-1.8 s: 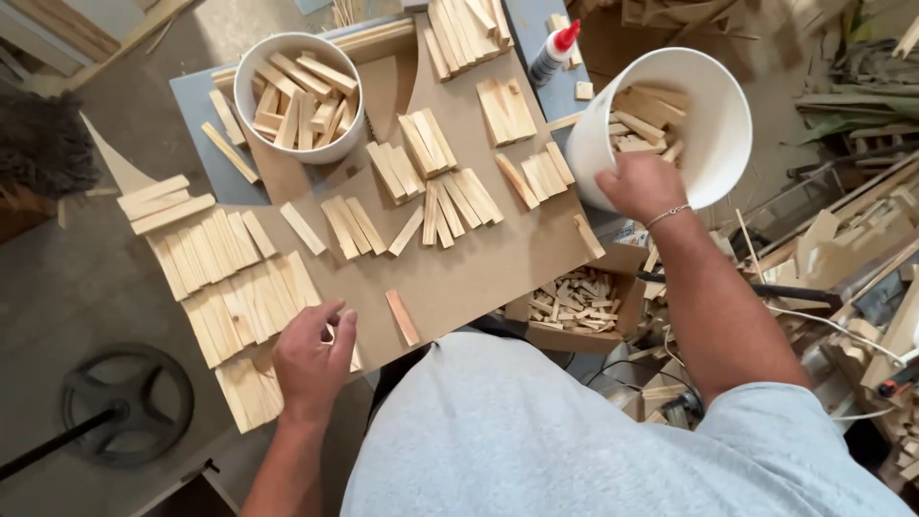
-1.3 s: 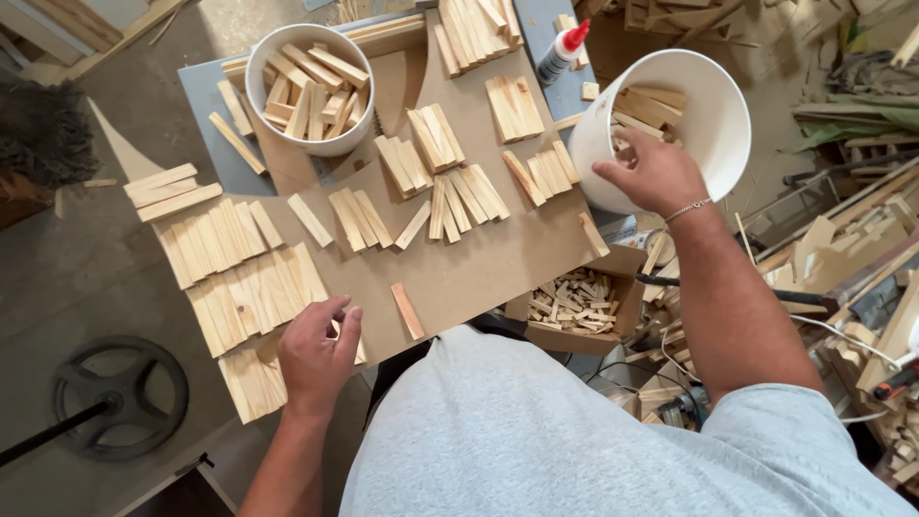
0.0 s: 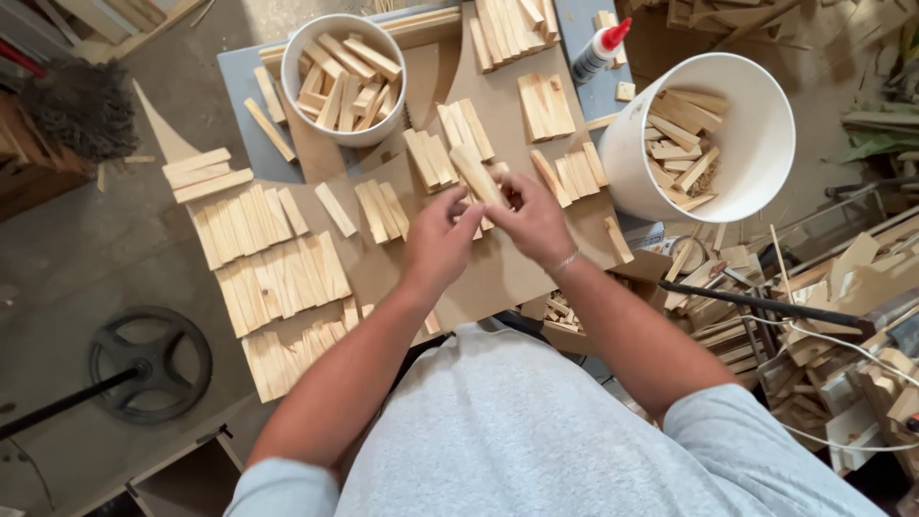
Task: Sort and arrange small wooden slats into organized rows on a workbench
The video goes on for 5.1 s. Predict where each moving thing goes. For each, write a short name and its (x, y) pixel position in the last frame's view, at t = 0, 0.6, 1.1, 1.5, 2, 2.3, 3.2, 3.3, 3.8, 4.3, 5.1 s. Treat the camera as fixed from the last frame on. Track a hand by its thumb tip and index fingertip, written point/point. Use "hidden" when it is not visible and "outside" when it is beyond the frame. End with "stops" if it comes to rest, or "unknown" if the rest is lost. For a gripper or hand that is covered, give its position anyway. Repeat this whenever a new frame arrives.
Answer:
pale wooden slat: (471, 174) (522, 111) (529, 115) (524, 110) (530, 113) (519, 109) stops
pale wooden slat: (487, 185) (581, 173) (578, 202) (578, 202) (571, 210) (562, 212) (556, 205) (550, 209) (482, 165) (543, 180) (530, 233)
pale wooden slat: (452, 136) (452, 136) (452, 136) (452, 136) (452, 136) (452, 136) (452, 136) (452, 136) (452, 133) (489, 184) (554, 274)
pale wooden slat: (477, 129) (477, 129) (477, 129) (477, 129) (477, 129) (477, 129) (477, 129) (477, 129) (477, 129) (477, 129) (518, 110)
pale wooden slat: (464, 131) (464, 131) (464, 131) (464, 131) (464, 131) (464, 131) (464, 131) (464, 131) (464, 131) (476, 124) (507, 107)
left hand: (482, 208)/(466, 194) (512, 119)/(512, 96) (516, 121)/(536, 115) (504, 121)/(523, 111) (551, 147)/(539, 101) (532, 144)/(530, 112) (466, 90)/(460, 84) (468, 120)/(462, 107) (461, 162)/(459, 136) (482, 160)/(478, 127) (528, 148)/(519, 113)
right hand: (479, 206)/(486, 179) (572, 194)/(584, 195) (573, 219)/(583, 219) (574, 219)/(585, 221) (568, 227)/(578, 230) (565, 227)/(569, 224) (564, 229)/(558, 215) (556, 233)/(549, 219) (487, 175)/(503, 156) (530, 181)/(543, 176) (543, 258)/(552, 252)

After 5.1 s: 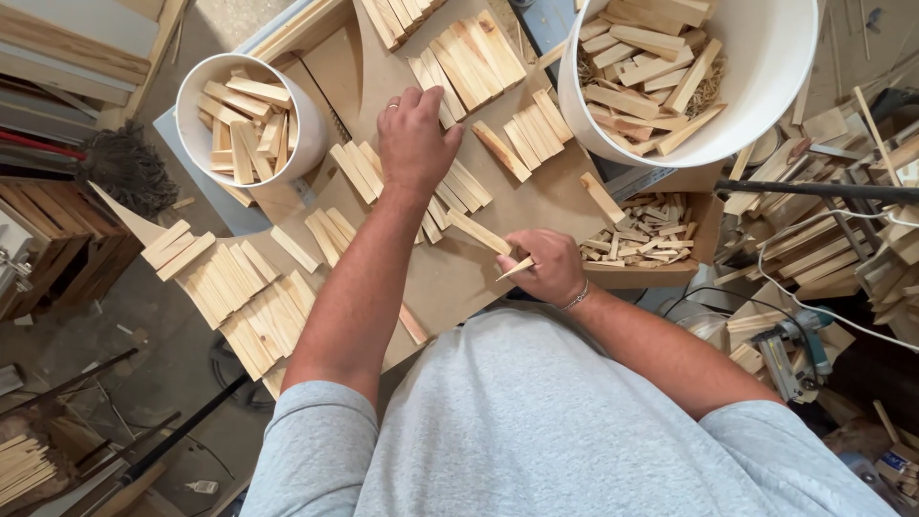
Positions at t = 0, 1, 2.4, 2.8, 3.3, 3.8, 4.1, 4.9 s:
pale wooden slat: (478, 231) (478, 230) (416, 246) (428, 241) (390, 238) (374, 253) (393, 237) (488, 252)
pale wooden slat: (515, 269) (516, 264) (431, 237) (444, 233) (383, 133) (385, 123) stops
left hand: (463, 127)/(439, 91) (453, 125)/(431, 91) (419, 232)/(422, 231) (436, 221)/(435, 231) (377, 234)/(392, 222) (356, 250)/(364, 259) (391, 238)/(393, 247) (361, 216)/(370, 175)
right hand: (499, 254)/(508, 246) (497, 254)/(509, 248) (454, 249)/(447, 245) (456, 245)/(454, 238) (395, 154)/(399, 153) (360, 195)/(370, 185) (403, 279)/(414, 260) (498, 282)/(500, 270)

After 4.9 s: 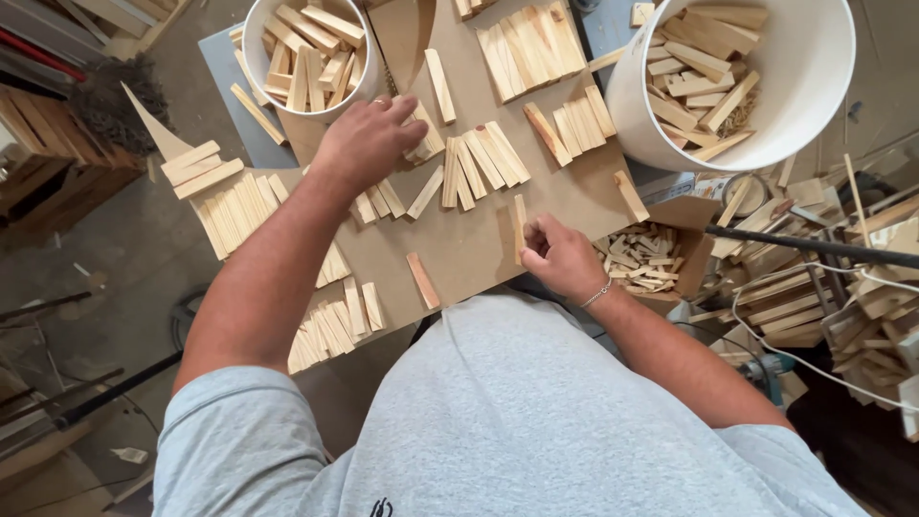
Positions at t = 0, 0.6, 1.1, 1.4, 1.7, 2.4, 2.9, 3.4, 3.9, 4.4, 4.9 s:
pale wooden slat: (520, 227) (533, 209) (531, 217) (531, 217) (531, 217) (534, 229) (453, 262) (450, 261) (452, 250) (483, 136) (445, 76)
pale wooden slat: (406, 139) (449, 233) (445, 266) (428, 265) (427, 268) stops
pale wooden slat: (418, 135) (462, 233) (457, 259) (443, 260) (442, 264) (442, 267) (442, 267) (440, 264) (443, 254) (470, 139) (436, 88)
left hand: (406, 168)/(423, 131) (467, 275)/(480, 269) (437, 324)/(419, 286) (441, 299)/(431, 279) (444, 305)/(432, 282) (444, 308)/(431, 284) (455, 307)/(429, 298) (444, 302)/(427, 302) (445, 306)/(428, 302) (441, 264)/(421, 247) (423, 153)/(409, 152)
right hand: (527, 255)/(532, 243) (525, 234)/(540, 220) (462, 280)/(469, 261) (449, 283)/(454, 261) (455, 294)/(449, 264) (534, 243)/(547, 235) (457, 279)/(463, 271) (442, 299)/(458, 260) (449, 282)/(458, 248) (479, 170)/(489, 150) (447, 104)/(456, 89)

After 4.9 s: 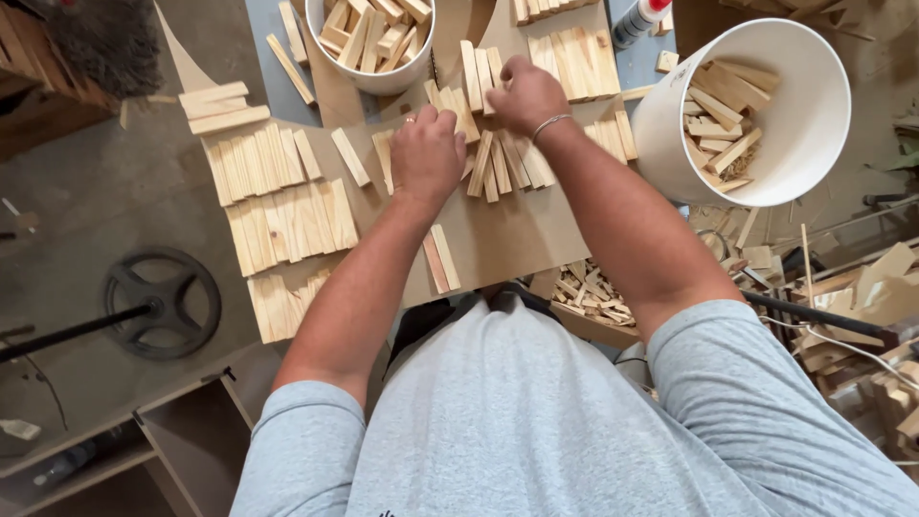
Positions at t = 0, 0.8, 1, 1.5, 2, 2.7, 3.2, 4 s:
pale wooden slat: (434, 95) (433, 97) (432, 97) (432, 99) (420, 99) (459, 75) (463, 73) hidden
pale wooden slat: (451, 106) (451, 106) (451, 106) (448, 111) (442, 112) (580, 201) (521, 231) (453, 256)
pale wooden slat: (465, 113) (465, 113) (465, 113) (459, 103) (452, 109) (586, 198) (531, 226) (504, 231)
left hand: (460, 136)/(448, 132) (478, 110)/(477, 97) (443, 102)/(442, 88) (438, 143)/(441, 140) (438, 153)/(434, 133) (462, 120)/(459, 99) (455, 130)/(464, 97) (448, 293)/(439, 262)
right hand: (495, 93)/(505, 82) (508, 103)/(494, 75) (518, 96)/(502, 68) (460, 152)/(470, 133) (452, 143)/(465, 124) (587, 231)/(596, 223) (537, 256)/(547, 243) (468, 290)/(466, 267)

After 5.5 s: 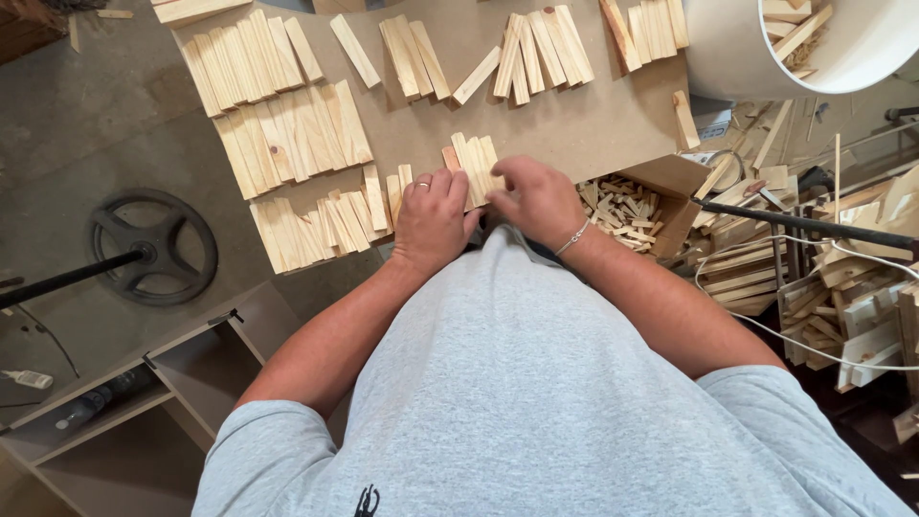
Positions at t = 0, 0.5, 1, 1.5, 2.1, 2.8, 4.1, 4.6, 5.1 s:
reddish wooden slat: (451, 161) (446, 156) (450, 154) (460, 194) (447, 155) (488, 148) (491, 147) (481, 138) (484, 148)
pale wooden slat: (465, 164) (465, 164) (465, 164) (465, 164) (467, 162) (462, 147) (463, 142) (458, 134) (461, 160)
pale wooden slat: (480, 168) (496, 151) (510, 148) (496, 133) (514, 132) (533, 131) (544, 134) (543, 160) (543, 160)
pale wooden slat: (492, 161) (506, 141) outside hidden hidden hidden hidden hidden hidden
pale wooden slat: (477, 75) (477, 75) (477, 75) (485, 87) (480, 124) (520, 133) (506, 138) outside hidden
left hand: (477, 213)/(460, 185) (475, 211)/(458, 188) (485, 206)/(454, 178) (481, 124)/(476, 125) (465, 204)/(459, 185) (500, 194)/(494, 193) (506, 182)/(499, 188) (503, 184)/(489, 177) (409, 89)/(402, 88)
right hand: (490, 193)/(493, 169) (506, 182)/(516, 181) (818, 11)/outside (503, 154)/(515, 148) (482, 164)/(479, 154) (531, 172)/(521, 145) (519, 183)/(529, 169) (845, 26)/(852, 12) (513, 157)/(516, 145)

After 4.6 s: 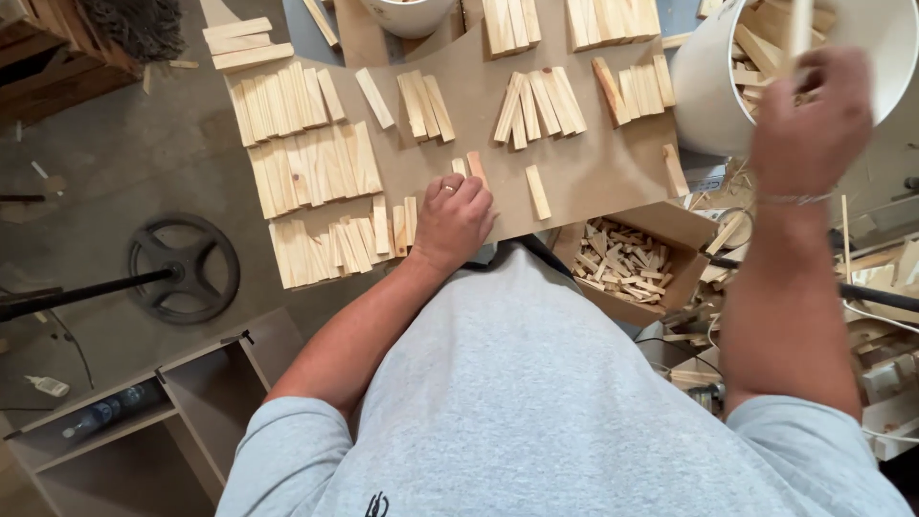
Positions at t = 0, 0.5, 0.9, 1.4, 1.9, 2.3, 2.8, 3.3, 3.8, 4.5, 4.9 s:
reddish wooden slat: (477, 171) (478, 178) (478, 178) (478, 178) (478, 178) (478, 178) (468, 144) (442, 84) (442, 86) (443, 80) (460, 91)
pale wooden slat: (459, 168) (461, 192) stops
pale wooden slat: (411, 106) (404, 93) (391, 102) (399, 90) (398, 90) (383, 92) (380, 84) (371, 86) stops
left hand: (495, 213)/(482, 206) (415, 126)/(409, 124) (418, 154)/(402, 133) (423, 140)/(412, 123) (419, 136)/(412, 126) (414, 142)/(400, 124) (437, 144)/(427, 110) (431, 137)/(415, 112) (440, 139)/(414, 115) (440, 137)/(417, 104) (439, 141)/(416, 96)
right hand: (794, 82)/(798, 71) (504, 188)/(507, 178) (475, 157)/(479, 146) (457, 144)/(441, 110) (456, 129)/(434, 93) (467, 120)/(468, 106) (484, 179)/(484, 173) (456, 119)/(457, 113) (462, 126)/(454, 106) (461, 121)/(448, 98) (458, 140)/(464, 120)

